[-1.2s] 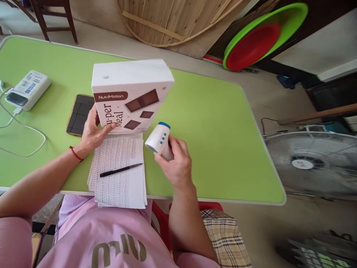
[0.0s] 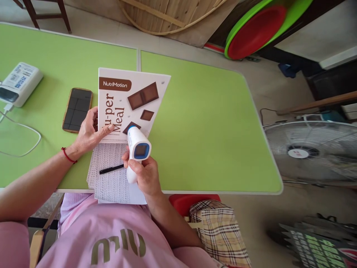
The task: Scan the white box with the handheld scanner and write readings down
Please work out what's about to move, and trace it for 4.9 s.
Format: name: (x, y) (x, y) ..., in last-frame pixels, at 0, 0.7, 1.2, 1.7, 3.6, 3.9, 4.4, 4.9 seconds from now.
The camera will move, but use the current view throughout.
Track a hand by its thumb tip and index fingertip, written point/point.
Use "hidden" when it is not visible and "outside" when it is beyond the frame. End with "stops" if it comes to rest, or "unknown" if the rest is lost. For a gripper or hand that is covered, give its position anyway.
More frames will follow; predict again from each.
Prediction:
white NutriMotion box: (129, 103) (129, 103) (130, 103) (130, 103) (128, 90) (135, 94) (136, 89) (136, 89)
white and blue handheld scanner: (137, 149) (138, 149) (137, 149) (138, 149) (159, 140) (156, 141) (159, 139) (159, 139)
black pen: (117, 167) (117, 167) (117, 167) (117, 167) (117, 167) (117, 167) (122, 165) (147, 152)
left hand: (115, 127)/(105, 115) (114, 127)/(106, 113) (114, 128)/(106, 112) (115, 128)/(107, 112) (113, 123)/(104, 103) (115, 120)/(108, 101) (109, 124)/(105, 115) (121, 151)/(121, 140)
right hand: (126, 160)/(125, 158) (125, 159)/(125, 160) (125, 159)/(126, 161) (126, 160)/(125, 160) (158, 148)/(165, 136) (158, 148)/(160, 140) (142, 156)/(137, 152) (150, 158)/(150, 157)

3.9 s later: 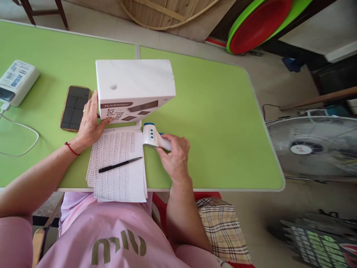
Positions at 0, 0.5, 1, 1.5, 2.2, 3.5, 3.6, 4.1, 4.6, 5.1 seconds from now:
black pen: (120, 165) (120, 164) (147, 150) (164, 156) (159, 161) (160, 161) (161, 161) stops
left hand: (114, 118)/(106, 98) (108, 122)/(103, 113) (120, 150)/(120, 138) (123, 154)/(125, 143) (125, 157)/(128, 144) stops
right hand: (158, 145)/(160, 138) (141, 154)/(137, 150) (149, 156)/(149, 155) (138, 152)/(140, 153) (134, 152)/(137, 156) (137, 152)/(139, 157) (137, 152)/(139, 157) (137, 151)/(139, 156) (140, 151)/(142, 156) (140, 151)/(142, 157)

